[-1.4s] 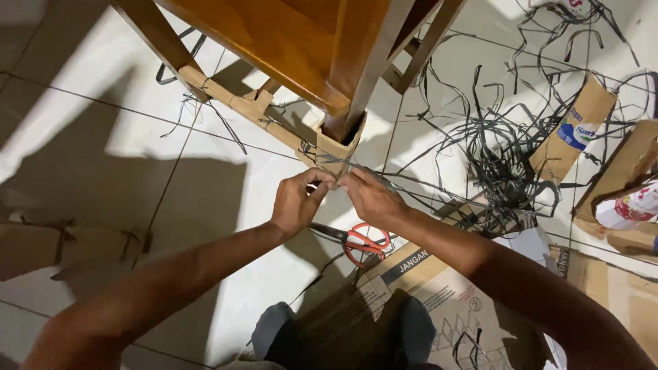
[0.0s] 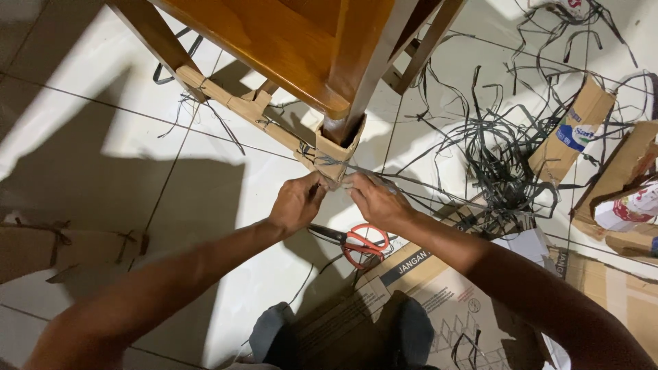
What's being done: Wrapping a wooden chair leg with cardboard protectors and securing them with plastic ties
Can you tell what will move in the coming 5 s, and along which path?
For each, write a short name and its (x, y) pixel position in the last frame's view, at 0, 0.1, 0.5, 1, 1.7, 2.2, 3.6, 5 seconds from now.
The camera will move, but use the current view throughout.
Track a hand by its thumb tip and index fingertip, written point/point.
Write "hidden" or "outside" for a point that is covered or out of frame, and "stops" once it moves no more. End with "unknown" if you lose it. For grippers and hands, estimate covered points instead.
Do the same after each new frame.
left hand: (327, 185)/(328, 189) (323, 184)/(325, 186) (320, 186)/(329, 186) (311, 174)/(310, 176) (308, 175)/(306, 179) (308, 175)/(306, 179) (328, 194)/(327, 197) (326, 190)/(319, 196)
right hand: (348, 191)/(347, 187) (352, 188)/(349, 185) (360, 190)/(357, 188) (350, 176)/(363, 182) (359, 182)/(354, 187) (348, 186)/(351, 191) (345, 176)/(363, 186) (348, 176)/(349, 178)

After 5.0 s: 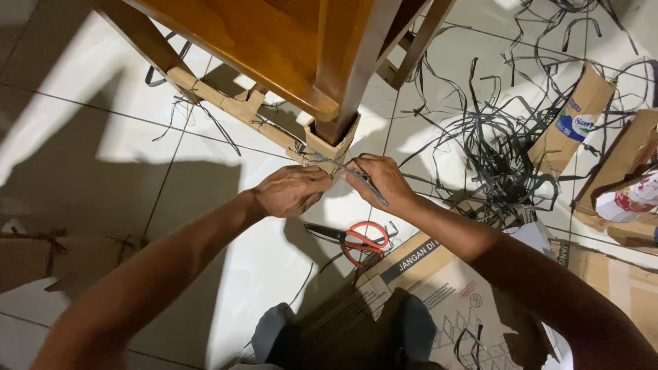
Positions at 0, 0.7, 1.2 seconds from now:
left hand: (323, 189)/(316, 195) (326, 200)/(323, 210) (330, 194)/(335, 201)
right hand: (344, 174)/(346, 176) (341, 179)/(335, 175) (340, 182)/(326, 174)

